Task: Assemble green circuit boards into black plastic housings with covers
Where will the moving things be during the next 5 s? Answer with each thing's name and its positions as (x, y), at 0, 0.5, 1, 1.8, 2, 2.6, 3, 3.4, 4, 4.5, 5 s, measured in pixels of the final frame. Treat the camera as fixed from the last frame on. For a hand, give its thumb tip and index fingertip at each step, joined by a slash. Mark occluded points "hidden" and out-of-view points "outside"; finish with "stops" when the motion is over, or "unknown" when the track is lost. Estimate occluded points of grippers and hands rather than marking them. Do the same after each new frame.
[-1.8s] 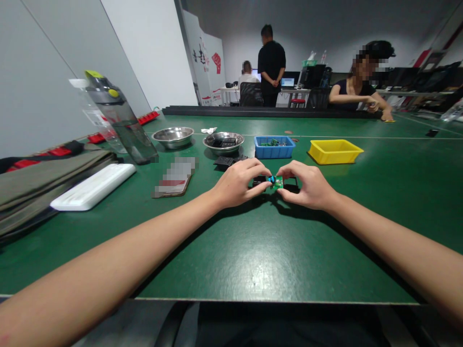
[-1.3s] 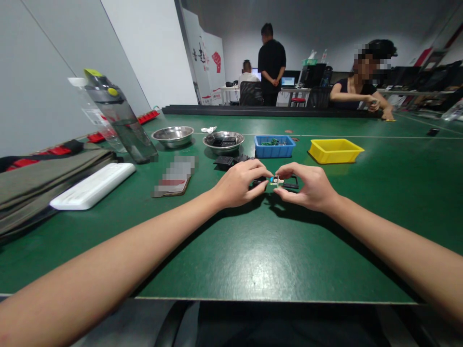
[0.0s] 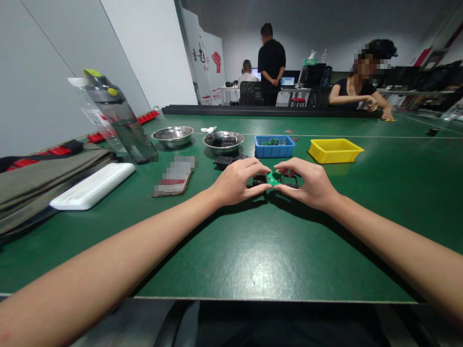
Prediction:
left hand: (271, 187)/(270, 176) (267, 192)/(266, 173) (261, 188)/(261, 174) (263, 187)/(263, 173) (263, 187)/(263, 173) (264, 188)/(263, 175) (263, 187)/(264, 174) stops

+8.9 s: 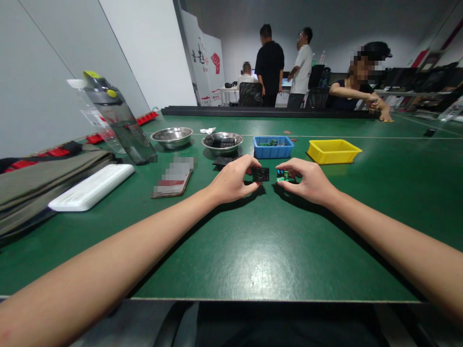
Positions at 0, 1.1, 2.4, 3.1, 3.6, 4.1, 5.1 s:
right hand: (278, 182)/(276, 172) (281, 181)/(278, 174) (285, 181)/(276, 171) (284, 182)/(273, 171) (282, 184)/(273, 173) (281, 183)/(275, 177) (284, 188)/(272, 183)

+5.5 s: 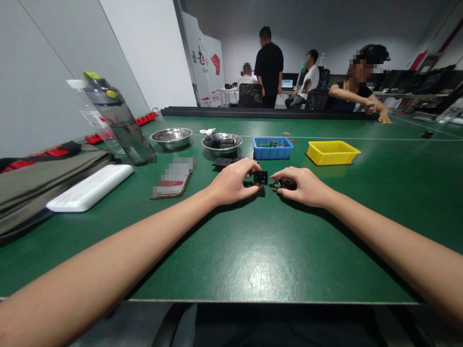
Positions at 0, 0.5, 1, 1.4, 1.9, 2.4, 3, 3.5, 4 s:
small green circuit board: (276, 184) (276, 185) (275, 182) (276, 177) (276, 175) (275, 175) (275, 177) stops
right hand: (279, 191)/(270, 182) (281, 187)/(272, 182) (280, 183)/(279, 183) (282, 180)/(279, 179) (282, 179)/(279, 178) (281, 179)/(277, 177) (281, 178)/(275, 178) (280, 179)/(274, 182) (279, 181)/(275, 185)

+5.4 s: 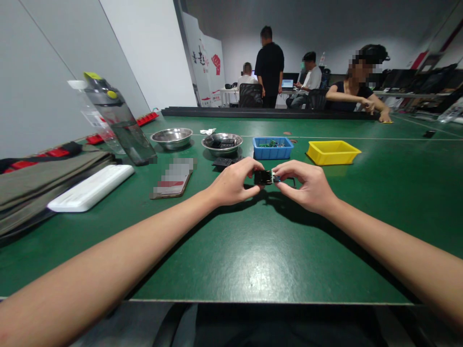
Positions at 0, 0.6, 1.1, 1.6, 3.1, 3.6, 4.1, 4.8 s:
small green circuit board: (273, 176) (270, 178) (268, 178) (265, 180) (259, 184) stops
black plastic housing: (263, 177) (261, 178) (262, 178) (263, 180) (260, 185) stops
left hand: (260, 186)/(262, 175) (260, 186)/(262, 174) (260, 186)/(264, 174) (261, 188)/(265, 176) (263, 193)/(260, 182) stops
right hand: (279, 183)/(275, 180) (276, 184)/(273, 182) (274, 185)/(270, 183) (274, 186)/(266, 183) (283, 187)/(281, 180) (282, 192)/(279, 182) (283, 194)/(275, 180) (279, 188)/(276, 181)

